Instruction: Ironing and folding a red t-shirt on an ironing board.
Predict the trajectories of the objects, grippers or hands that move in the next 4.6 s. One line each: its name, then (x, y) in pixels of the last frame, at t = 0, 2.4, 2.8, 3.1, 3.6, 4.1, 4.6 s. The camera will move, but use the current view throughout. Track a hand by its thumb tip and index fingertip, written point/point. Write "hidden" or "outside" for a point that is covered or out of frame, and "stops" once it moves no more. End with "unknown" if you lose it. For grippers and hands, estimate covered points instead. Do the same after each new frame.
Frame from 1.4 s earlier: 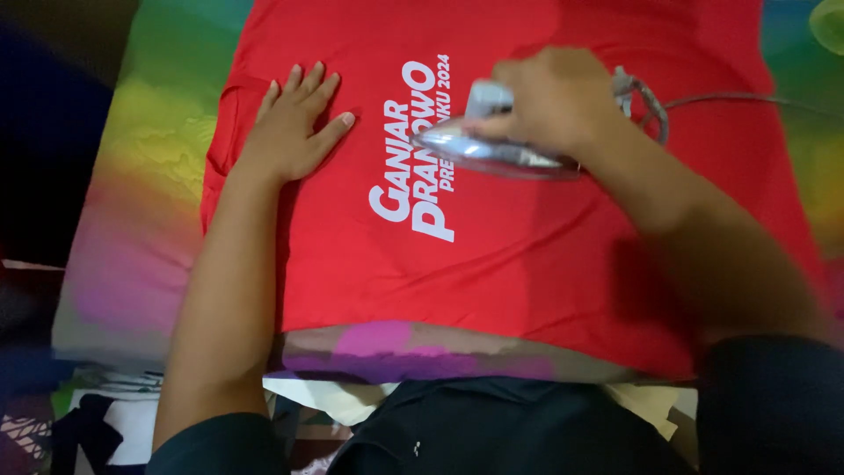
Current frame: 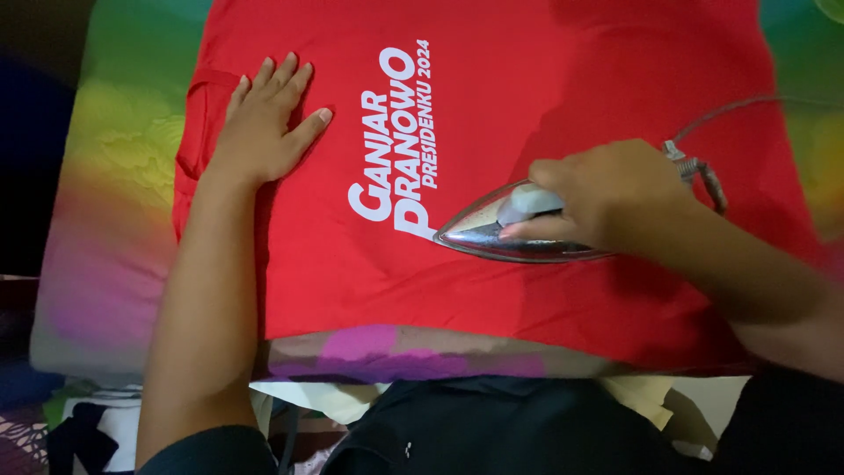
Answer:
gray and chrome clothes iron: (554, 218) hidden hidden (763, 71) (637, 239) (789, 122) (746, 224)
left hand: (328, 111)/(310, 64) (323, 113)/(306, 67) (320, 116)/(302, 71) (311, 116)/(294, 68) (316, 117)/(296, 70) (313, 120)/(292, 76) (304, 114)/(281, 65)

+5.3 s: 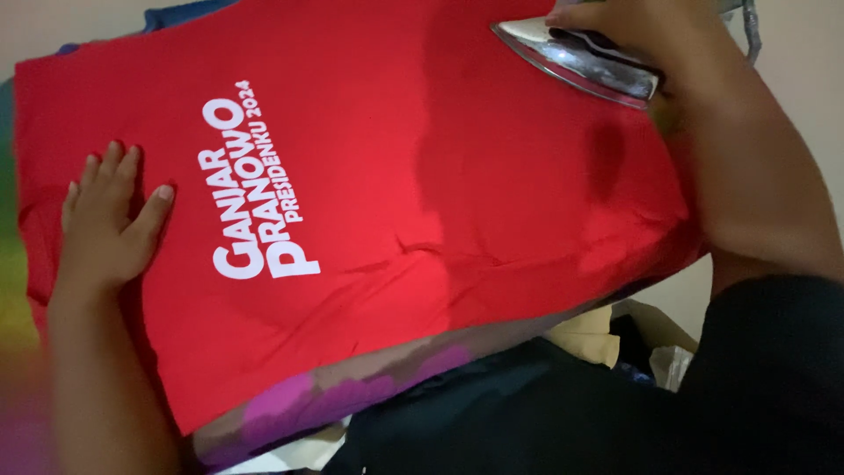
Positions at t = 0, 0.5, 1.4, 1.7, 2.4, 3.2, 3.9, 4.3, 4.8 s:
gray and chrome clothes iron: (600, 50) (441, 204) (347, 275) (379, 321) (467, 108) (534, 139) hidden hidden (751, 29)
left hand: (166, 186)/(133, 147) (164, 182)/(134, 138) (155, 194)/(130, 145) (162, 197)/(133, 150) (160, 192)/(133, 144) (164, 186)/(137, 143) (136, 186)/(97, 141) (60, 241)/(43, 243) (94, 296)/(70, 335)
right hand: (542, 25)/(582, 2) (419, 210)/(458, 176) (352, 287)/(378, 230) (393, 360)/(402, 300) (437, 88)/(491, 60) (538, 124)/(495, 110) unknown

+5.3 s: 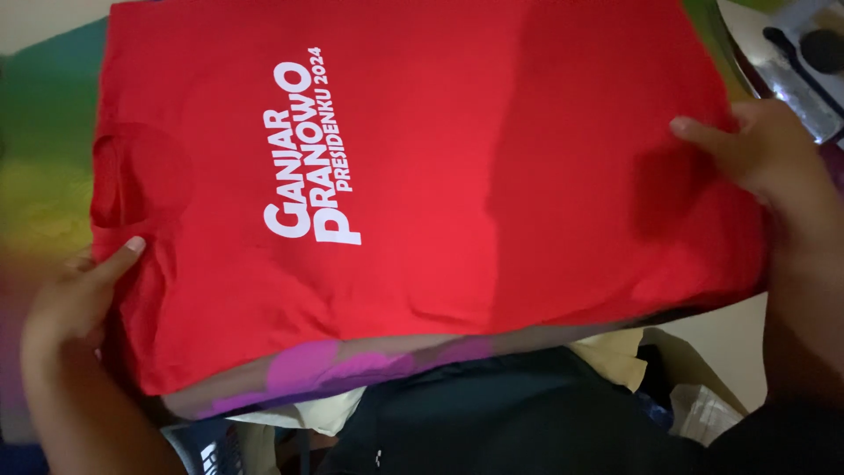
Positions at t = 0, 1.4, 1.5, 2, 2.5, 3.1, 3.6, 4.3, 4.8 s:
red t-shirt with white lettering: (415, 156) (394, 91) (386, 90) (387, 73) (384, 82) (399, 84) (387, 88) stops
left hand: (142, 243)/(153, 241) (101, 143)/(92, 175) (123, 169)/(101, 188) (112, 151)/(95, 175) (110, 131)/(71, 115) (369, 189)/(368, 179) (367, 197)/(361, 187) (377, 200)/(376, 189) (371, 204)/(376, 187)
right hand: (674, 121)/(694, 141) (644, 25)/(707, 18) (640, 47)/(703, 73) (683, 85)/(721, 82) (695, 69)/(738, 63) (612, 147)/(607, 140) (580, 151)/(572, 144) (570, 159)/(565, 140) (598, 149)/(604, 140)

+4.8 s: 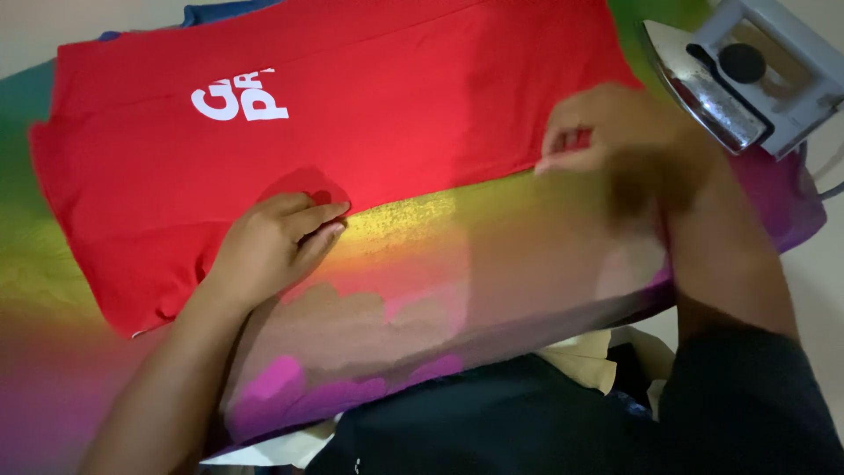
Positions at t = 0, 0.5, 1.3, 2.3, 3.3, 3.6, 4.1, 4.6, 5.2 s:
red t-shirt with white lettering: (346, 112) (346, 112) (345, 113) (345, 113) (347, 120) (349, 121) (358, 128) stops
gray and chrome clothes iron: (738, 82) (738, 82) (738, 82) (738, 82) (738, 82) (738, 82) (713, 88) (623, 88) (619, 88)
left hand: (337, 227)/(342, 210) (336, 228)/(344, 205) (337, 228)/(343, 204) (337, 228)/(344, 202) (313, 229)/(306, 226) (328, 248)/(321, 233) (329, 251)/(322, 243) (341, 236)/(307, 257) (325, 214)/(327, 200)

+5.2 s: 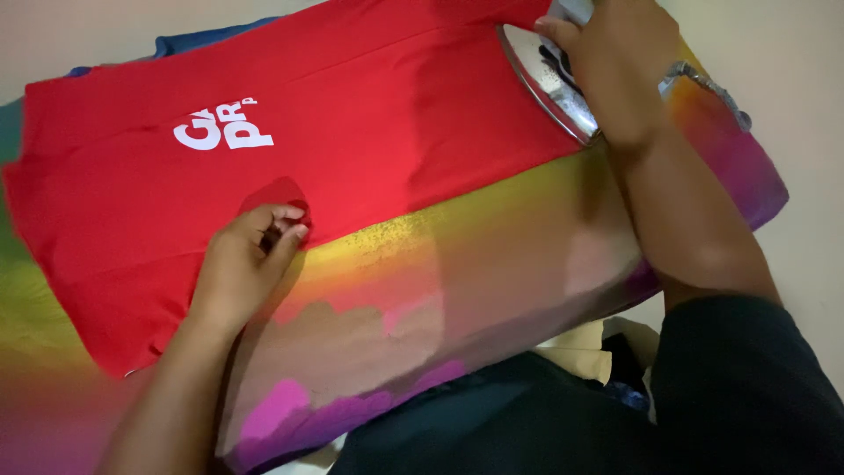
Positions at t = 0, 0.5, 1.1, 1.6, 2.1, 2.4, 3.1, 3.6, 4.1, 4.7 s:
gray and chrome clothes iron: (567, 79) (603, 60) (495, 111) (468, 158) (435, 171) (415, 169) (452, 123) (521, 79) (386, 150) (304, 152)
left hand: (300, 230)/(302, 215) (301, 244)/(276, 197) (313, 243)/(277, 189) (314, 244)/(276, 191) (313, 245)/(276, 192) (315, 243)/(277, 189) (322, 247)/(281, 192) (321, 247)/(280, 190) stops
right hand: (540, 20)/(591, 25) outside (453, 91)/(521, 78) (436, 157)/(493, 120) (400, 173)/(460, 134) (376, 169)/(437, 136) (408, 100)/(469, 84) (485, 25)/outside (348, 150)/(399, 107) (248, 151)/(309, 113)

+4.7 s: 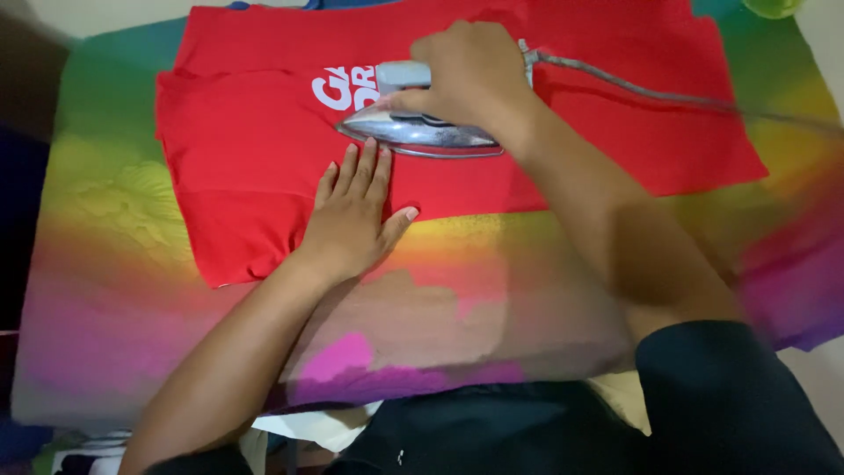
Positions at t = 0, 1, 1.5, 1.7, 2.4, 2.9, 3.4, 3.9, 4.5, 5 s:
gray and chrome clothes iron: (433, 116) (402, 122) (372, 143) (344, 132) (285, 133) (266, 141) (265, 118) (270, 144) (353, 164) (455, 168)
left hand: (413, 210)/(385, 151) (244, 157)/(249, 117) (233, 165)/(219, 107) (228, 157)/(217, 105) (167, 145)/(132, 94) (146, 123)/(168, 106) (176, 149)/(141, 90) (181, 146)/(168, 109) stops
right hand: (377, 104)/(440, 82) (346, 118)/(412, 89) (318, 146)/(370, 111) (287, 123)/(346, 99) (216, 131)/(276, 95) (198, 144)/(255, 103) (185, 95)/(246, 71) (201, 143)/(263, 107) (295, 148)/(359, 130) (415, 150)/(465, 126)

